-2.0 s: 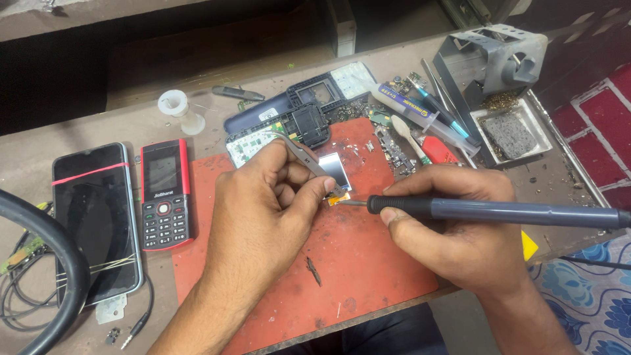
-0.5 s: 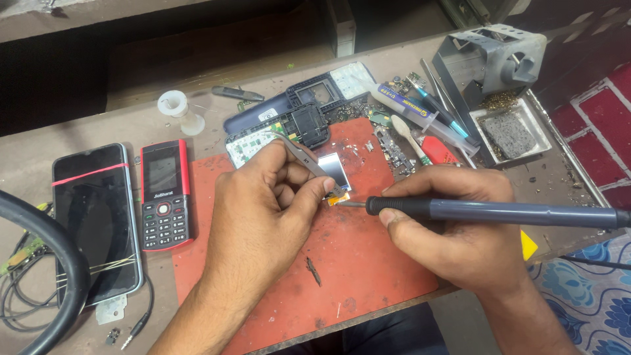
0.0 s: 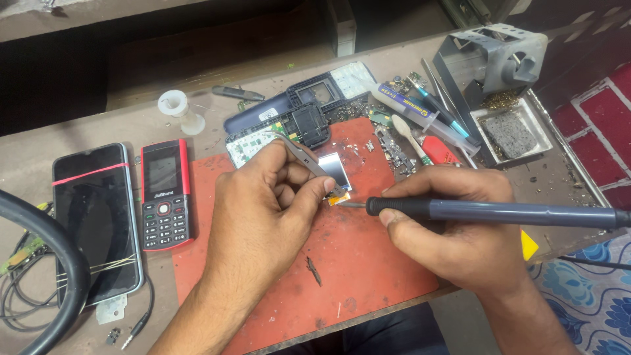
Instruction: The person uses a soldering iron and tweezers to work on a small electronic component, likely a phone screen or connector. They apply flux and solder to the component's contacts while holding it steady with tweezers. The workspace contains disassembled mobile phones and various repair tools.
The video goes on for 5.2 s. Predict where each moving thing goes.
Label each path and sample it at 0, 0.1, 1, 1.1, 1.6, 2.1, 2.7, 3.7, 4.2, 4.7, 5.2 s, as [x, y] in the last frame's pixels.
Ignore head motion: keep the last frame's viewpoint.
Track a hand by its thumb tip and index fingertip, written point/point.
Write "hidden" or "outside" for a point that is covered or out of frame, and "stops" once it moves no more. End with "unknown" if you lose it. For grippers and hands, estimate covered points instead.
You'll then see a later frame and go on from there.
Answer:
right hand: [393, 212]/[389, 197] [394, 213]/[390, 198] [394, 212]/[389, 199] [394, 212]/[390, 198] [395, 212]/[391, 198] [395, 211]/[391, 199] [396, 211]/[394, 200] stops

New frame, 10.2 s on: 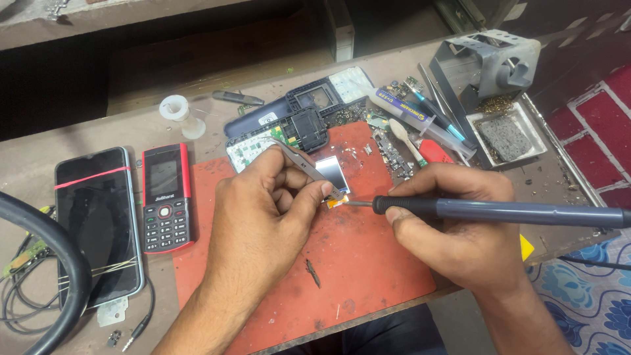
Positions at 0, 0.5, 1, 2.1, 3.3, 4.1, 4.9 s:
right hand: [397, 211]/[396, 202] [395, 211]/[392, 200] [396, 211]/[393, 201] [397, 207]/[396, 192] [401, 205]/[397, 192] [397, 212]/[392, 201] [406, 199]/[402, 185]

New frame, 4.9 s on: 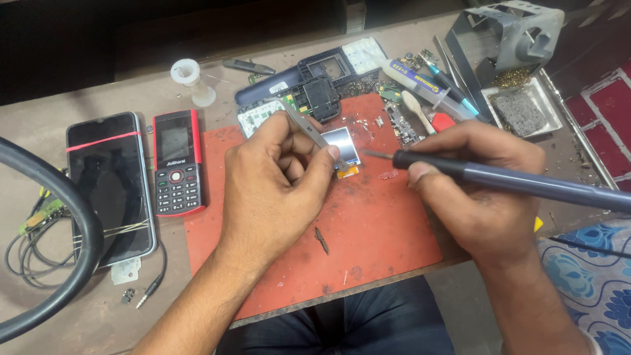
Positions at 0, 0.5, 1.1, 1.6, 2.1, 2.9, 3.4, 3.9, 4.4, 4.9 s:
blue-grey soldering iron: [508, 179] [507, 183] [505, 183] [504, 182] [505, 183] [561, 177] [601, 189] [606, 191] [625, 188] [531, 176]
metal tweezers: [312, 133] [307, 129] [308, 129] [308, 129] [308, 129] [322, 108] [348, 104] [369, 100] [388, 97] [388, 97]
flux syringe with blue label: [434, 94] [434, 94] [434, 94] [434, 94] [434, 94] [434, 94] [434, 94] [459, 109] [377, 95] [271, 77]
left hand: [326, 151]/[313, 155] [324, 151]/[319, 136] [324, 150]/[318, 136] [325, 150]/[317, 135] [325, 151]/[318, 136] [332, 134]/[332, 102] [374, 100]/[368, 105] [437, 88]/[459, 82] outside [295, 90]/outside
right hand: [421, 166]/[418, 152] [425, 162]/[423, 146] [423, 162]/[423, 147] [425, 162]/[424, 145] [425, 162]/[424, 145] [503, 127]/[515, 104] [572, 132]/[590, 101] [575, 127]/[589, 104] [597, 129]/[606, 98] [444, 147]/[431, 133]

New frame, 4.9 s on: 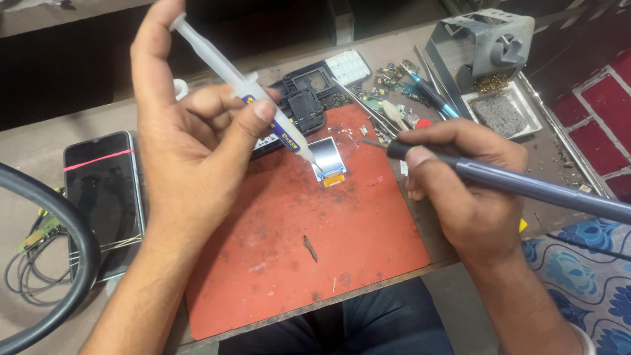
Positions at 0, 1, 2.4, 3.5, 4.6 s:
blue-grey soldering iron: [498, 178] [468, 188] stops
flux syringe with blue label: [248, 93] [268, 116] [269, 115] [269, 116] [261, 114]
left hand: [267, 105]/[171, 8] [286, 128]/[208, 50] [283, 127]/[207, 44] [283, 130]/[209, 51] [279, 131]/[201, 48]
right hand: [416, 153]/[404, 140] [384, 172]/[376, 158] stops

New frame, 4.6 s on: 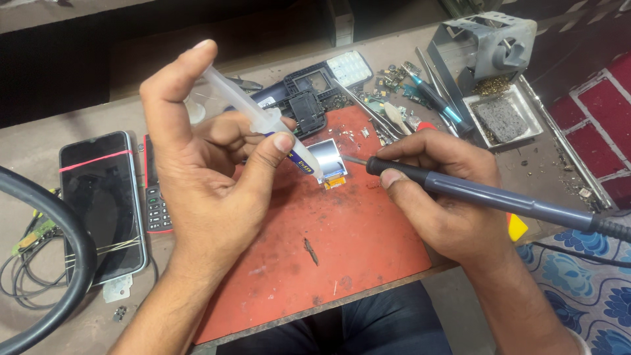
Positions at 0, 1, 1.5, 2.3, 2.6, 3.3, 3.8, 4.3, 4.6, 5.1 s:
blue-grey soldering iron: [475, 192] [481, 208] [474, 217] [523, 182] [514, 181] [524, 175] [521, 154] [553, 156] outside [616, 100]
metal tweezers: [368, 109] [368, 109] [368, 109] [368, 109] [332, 120] [253, 145] [249, 120] [339, 55] [467, 10] [491, 40]
flux syringe with blue label: [264, 120] [249, 46] [437, 101] [420, 106] stops
left hand: [281, 136]/[203, 54] [274, 76]/[225, 13] [416, 84]/[447, 89] [340, 115]/[369, 98] [349, 101]/[362, 97] [260, 153]/[238, 154] [265, 151]/[256, 145] [339, 92]/[334, 81] [426, 44]/[447, 26] [434, 61]/[482, 22]
right hand: [389, 175]/[381, 160] [393, 193]/[381, 176] [388, 204]/[377, 188] [473, 139]/[469, 119] [468, 142]/[469, 117] [462, 140]/[441, 143] [457, 135]/[446, 140] [484, 124]/[470, 119] [577, 74]/[574, 78] [522, 72]/[531, 63]

